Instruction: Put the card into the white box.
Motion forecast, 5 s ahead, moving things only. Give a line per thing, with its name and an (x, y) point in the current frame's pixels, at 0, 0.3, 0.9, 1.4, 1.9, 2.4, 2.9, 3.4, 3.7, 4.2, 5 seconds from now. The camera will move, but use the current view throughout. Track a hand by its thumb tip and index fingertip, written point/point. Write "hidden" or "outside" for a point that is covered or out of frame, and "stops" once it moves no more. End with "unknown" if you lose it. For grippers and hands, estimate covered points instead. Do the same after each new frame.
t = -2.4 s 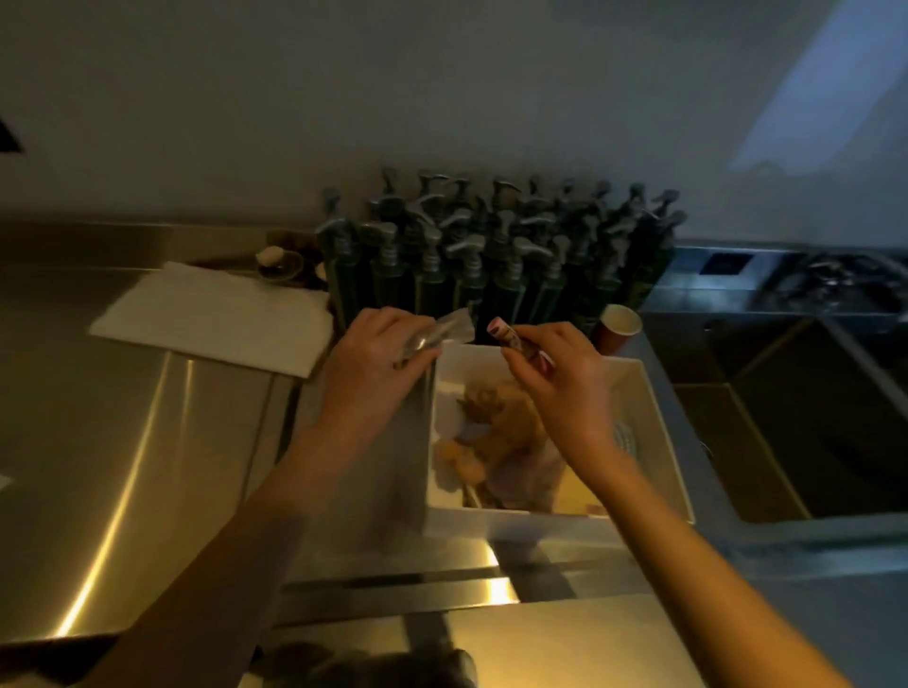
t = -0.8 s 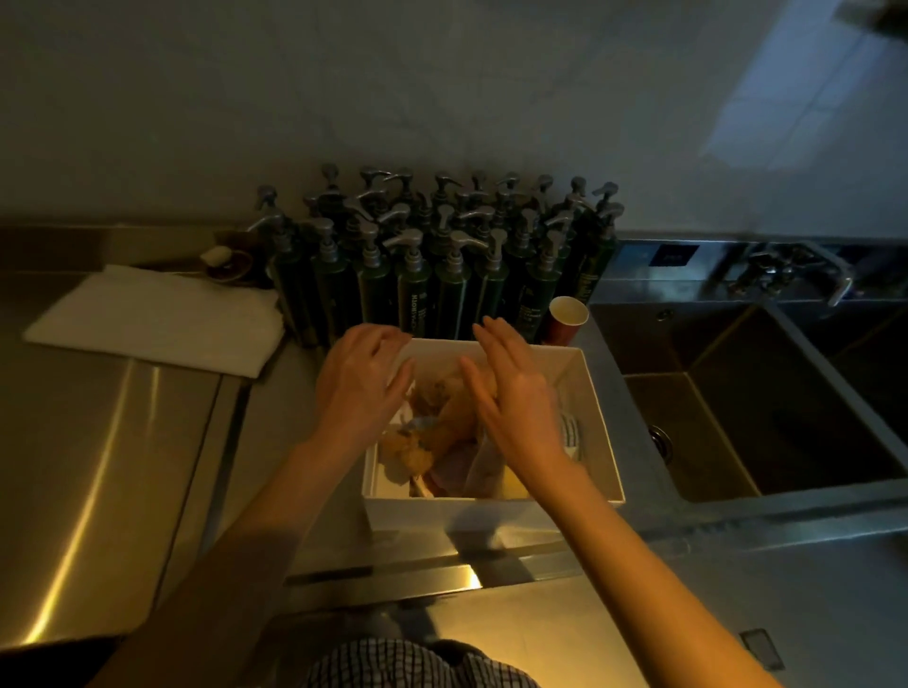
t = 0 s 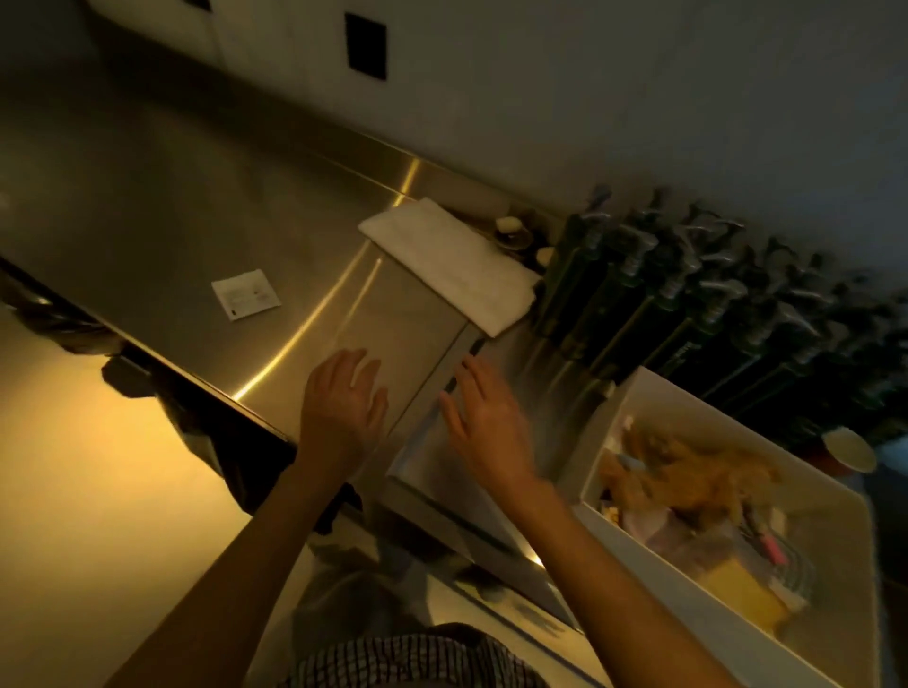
white printed card: (245, 294) (245, 294) (245, 294) (241, 293) (242, 294) (251, 271) (265, 233) (400, 243) (536, 316) (817, 498) hidden
left hand: (379, 385)/(371, 366) (288, 342)/(283, 328) (210, 292)/(205, 283) (179, 288)/(174, 281) (171, 302)/(164, 288) (161, 292)/(155, 276) (199, 243)/(200, 227) (348, 233)/(356, 216) (471, 282)/(480, 267) (719, 436)/(719, 404) (728, 481)/(718, 449)
right hand: (446, 395)/(459, 371) (348, 343)/(365, 330) (259, 288)/(281, 277) (211, 299)/(244, 271) (221, 299)/(243, 294) (252, 268)/(258, 277) (275, 236)/(273, 230) (409, 244)/(416, 243) (551, 317)/(560, 318) (852, 494)/(854, 489) (818, 529)/(838, 494)

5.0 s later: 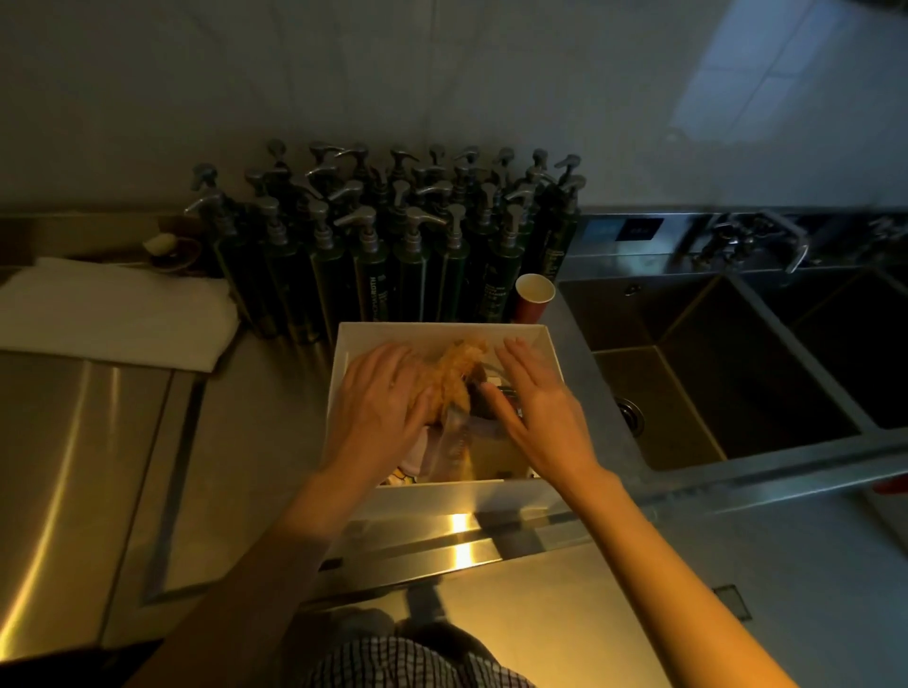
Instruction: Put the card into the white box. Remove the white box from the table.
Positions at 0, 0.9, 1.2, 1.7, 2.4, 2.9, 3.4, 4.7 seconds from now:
white box: (447, 418) (447, 418) (454, 414) (454, 414) (452, 413) (440, 421) (465, 459) outside
left hand: (426, 386)/(416, 361) (383, 378)/(351, 334) (381, 382)/(351, 336) (374, 389)/(342, 337) (378, 400)/(346, 338) (364, 416)/(338, 344) (397, 443)/(376, 361) outside
right hand: (488, 383)/(498, 344) (543, 355)/(542, 327) (539, 380)/(556, 343) (532, 391)/(555, 352) (529, 388)/(546, 347) (512, 400)/(537, 355) (542, 461)/(579, 404) outside

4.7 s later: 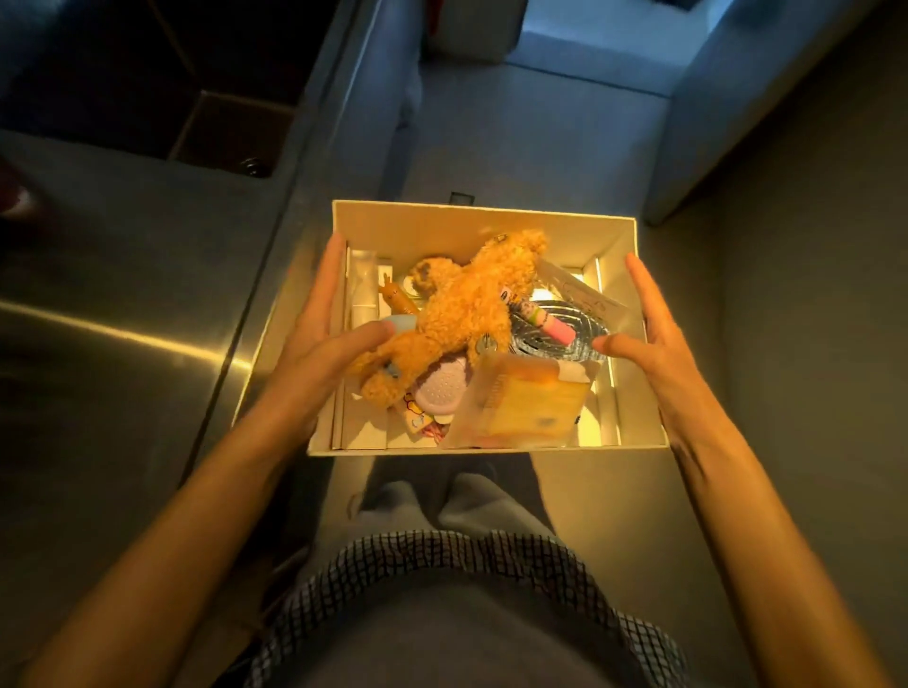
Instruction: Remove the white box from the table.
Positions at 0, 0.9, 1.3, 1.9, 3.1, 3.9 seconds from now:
white box: (485, 332) (704, 199) (710, 96) (661, 8) outside (506, 75)
left hand: (403, 321)/(347, 226) (685, 132)/(664, 81) (691, 27)/outside outside outside (491, 68)/(476, 54)
right hand: (593, 334)/(626, 251) (793, 203)/(832, 170) (784, 99)/(816, 54) outside outside (529, 68)/(529, 49)

